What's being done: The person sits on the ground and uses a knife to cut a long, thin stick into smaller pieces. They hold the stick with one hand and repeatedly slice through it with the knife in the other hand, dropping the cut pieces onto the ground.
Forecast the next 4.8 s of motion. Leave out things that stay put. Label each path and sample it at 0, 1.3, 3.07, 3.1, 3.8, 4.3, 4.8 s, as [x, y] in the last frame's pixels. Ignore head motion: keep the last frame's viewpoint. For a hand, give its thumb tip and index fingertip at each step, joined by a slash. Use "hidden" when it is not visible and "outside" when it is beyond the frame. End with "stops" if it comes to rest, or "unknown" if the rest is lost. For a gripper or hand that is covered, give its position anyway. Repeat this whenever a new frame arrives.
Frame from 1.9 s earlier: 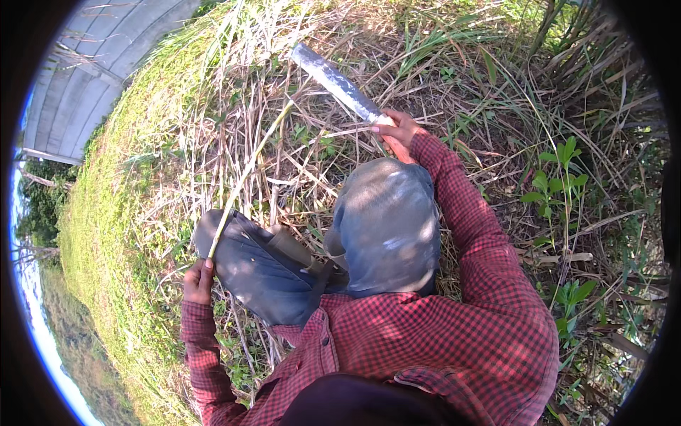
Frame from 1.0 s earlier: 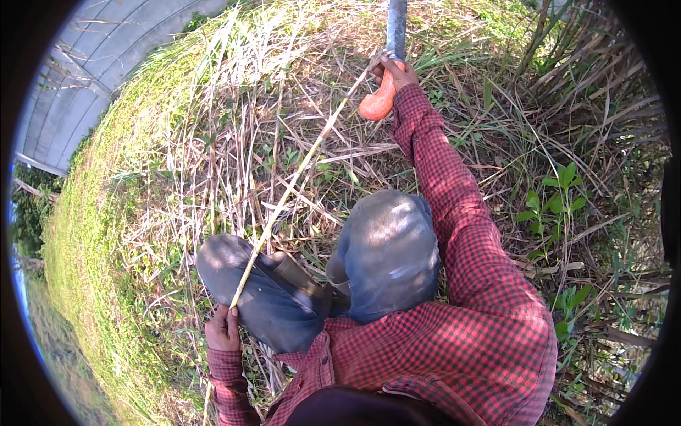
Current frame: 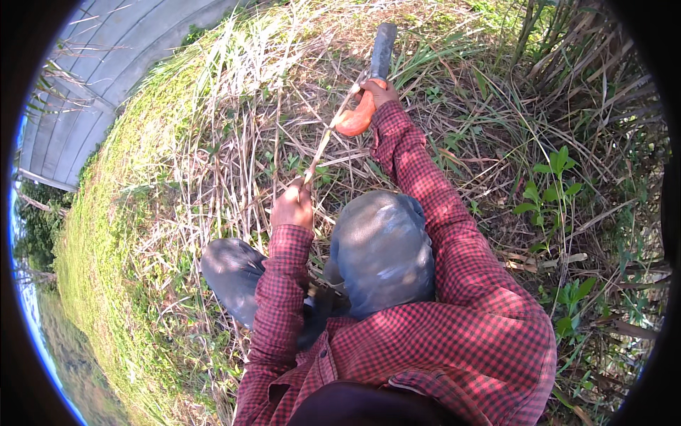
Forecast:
machete with orange handle: [378, 75] [392, 93] [418, 124] [419, 123] [407, 103] [339, 126] [383, 88]
long thin yellow cane stalk: [311, 173] [363, 114] [329, 244] [330, 242] [307, 247] [295, 242] [296, 216]
left hand: [309, 184]/[304, 178] [366, 96]/[368, 101] [273, 154]/[269, 150] [285, 161]/[282, 157] [324, 184]/[329, 197] [316, 177]/[319, 196] [310, 187]/[310, 202]
right hand: [365, 85]/[375, 80] [371, 111]/[389, 101] [394, 132]/[411, 124] [394, 131]/[409, 122] [389, 127]/[407, 109] [385, 149]/[389, 136] [404, 126]/[411, 113]

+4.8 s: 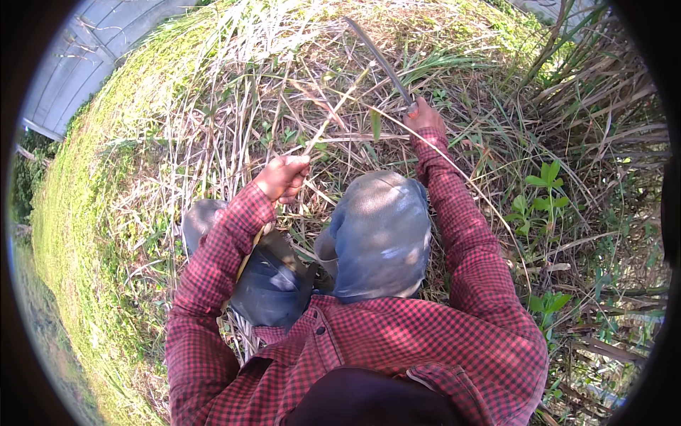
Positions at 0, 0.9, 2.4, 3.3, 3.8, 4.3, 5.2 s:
machete with orange handle: [392, 77] [362, 78] [360, 82] [382, 72] [362, 79] [324, 118] [390, 62]
long thin yellow cane stalk: [287, 186] [310, 156] [293, 190] [254, 186] [244, 187] [220, 237] [177, 289]
left hand: [307, 158]/[304, 174] [310, 162]/[302, 161] [278, 184]/[269, 166] [259, 183]/[255, 177] [253, 179]/[250, 175] [257, 172]/[253, 171] [246, 159]/[243, 167]
right hand: [406, 116]/[415, 106] [339, 99]/[346, 99] [338, 104]/[345, 104] [383, 81]/[384, 87] [366, 95]/[359, 100] [347, 123]/[343, 128] [383, 91]/[392, 81]

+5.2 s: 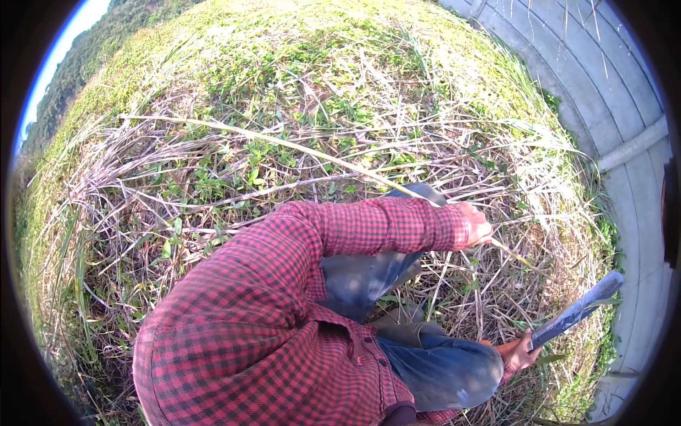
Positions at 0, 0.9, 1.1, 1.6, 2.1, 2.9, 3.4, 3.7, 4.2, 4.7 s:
machete with orange handle: [553, 327] [558, 314] [569, 315] [562, 313] [558, 334] [542, 330] [536, 198] [553, 182] [548, 251] [514, 309]
long thin yellow cane stalk: [340, 162] [338, 193] [344, 235] [328, 239] [400, 165] [414, 181] [417, 96] [390, 87] [339, 75] [339, 75]
cane stalk with dry brown sheaths: hidden hidden hidden hidden hidden hidden hidden [296, 210] [294, 221] [430, 196]
left hand: [487, 241]/[477, 236] [497, 301]/[505, 296] [411, 197]/[416, 183] [222, 173]/[235, 170] [268, 59]/[286, 52] [343, 79]/[343, 81] [341, 48]/[345, 48] [352, 190]/[352, 189] [349, 229]/[351, 222] [340, 236]/[340, 228]
right hand: [532, 329]/[538, 331] [535, 326]/[543, 323] [549, 329]/[555, 328] [544, 328]/[548, 328] [541, 341]/[543, 341] [521, 341]/[523, 342] [530, 204]/[528, 202] [547, 189]/[537, 184] [538, 255]/[535, 256] [505, 309]/[503, 309]

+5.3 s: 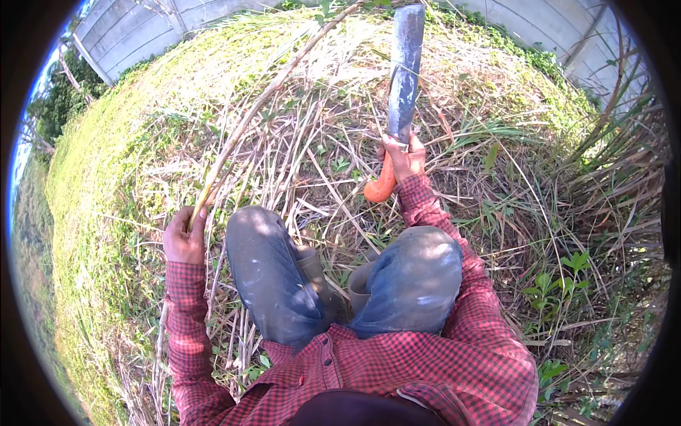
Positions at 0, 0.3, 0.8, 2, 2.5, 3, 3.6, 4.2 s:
machete with orange handle: [400, 112] [360, 103] [374, 113] [389, 150] [389, 144] [353, 156] [335, 161] [360, 121]
cane stalk with dry brown sheaths: [266, 94] [333, 119] [319, 186] [320, 166] [310, 151] [308, 155] [303, 174] [279, 155]
left hand: [201, 213]/[200, 213] [273, 218]/[265, 213] [291, 244]/[278, 209] [216, 253]/[205, 262] [219, 255]/[211, 270] [225, 255]/[218, 274] [225, 269]/[217, 290] [209, 211]/[204, 215]
right hand: [383, 140]/[385, 135] [356, 142]/[357, 125] [367, 129]/[377, 120] [389, 159]/[392, 155] [387, 149]/[390, 144] [360, 166]/[361, 161] [348, 179]/[348, 171] [366, 131]/[373, 127]

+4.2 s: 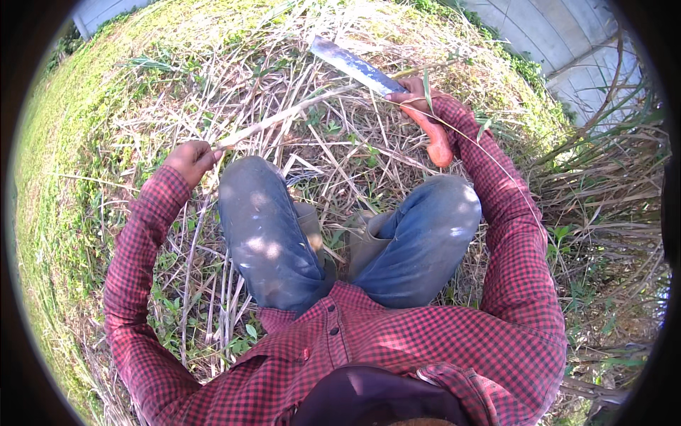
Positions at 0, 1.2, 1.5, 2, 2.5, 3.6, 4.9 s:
machete with orange handle: [385, 87] [292, 73] [319, 102] [343, 133] [355, 128] [363, 114] [317, 118]
cane stalk with dry brown sheaths: [314, 101] [265, 134] [296, 137] [285, 132] [312, 115] [265, 107] [277, 99]
left hand: [218, 151]/[207, 157] [199, 205]/[193, 207] [243, 170]/[240, 165] [205, 187]/[204, 182] [231, 161]/[226, 161] [131, 165]/[163, 130] [188, 125]/[197, 122]
right hand: [391, 98]/[394, 96] [284, 80]/[289, 74] [314, 110]/[316, 109] [334, 139]/[339, 142] [346, 135]/[347, 140] [357, 113]/[358, 120] [309, 119]/[309, 123]

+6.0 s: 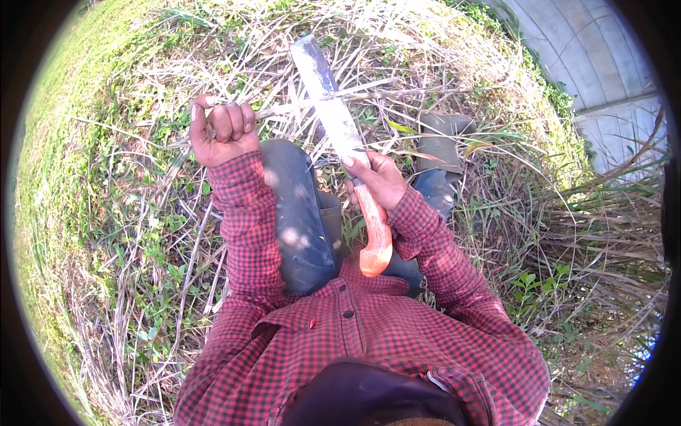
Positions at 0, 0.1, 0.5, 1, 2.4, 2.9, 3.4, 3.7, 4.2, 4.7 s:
machete with orange handle: [347, 144] [350, 143] [320, 139] [312, 145] [409, 131] [397, 143] [386, 147] [388, 143] [377, 148] [302, 167]
cane stalk with dry brown sheaths: [325, 98] [326, 97] [326, 94] [329, 93] [330, 123] [308, 139] [299, 140] [291, 141] [284, 143] [278, 132]
left hand: [191, 108]/[204, 102] [186, 115]/[199, 107] [188, 111]/[202, 103] [177, 121]/[192, 105] [172, 161]/[180, 158] [208, 182]/[215, 167] [222, 187]/[224, 187] [203, 214]/[186, 207] [180, 197]/[177, 181] [177, 173]/[178, 174]
right hand: [351, 157]/[348, 160] [350, 155]/[346, 159] [324, 152]/[323, 158] [316, 156]/[313, 162] [400, 132]/[397, 137] [395, 143]/[392, 148] [385, 152]/[382, 155] [387, 152]/[385, 154] [376, 152]/[371, 155] [304, 181]/[303, 185]

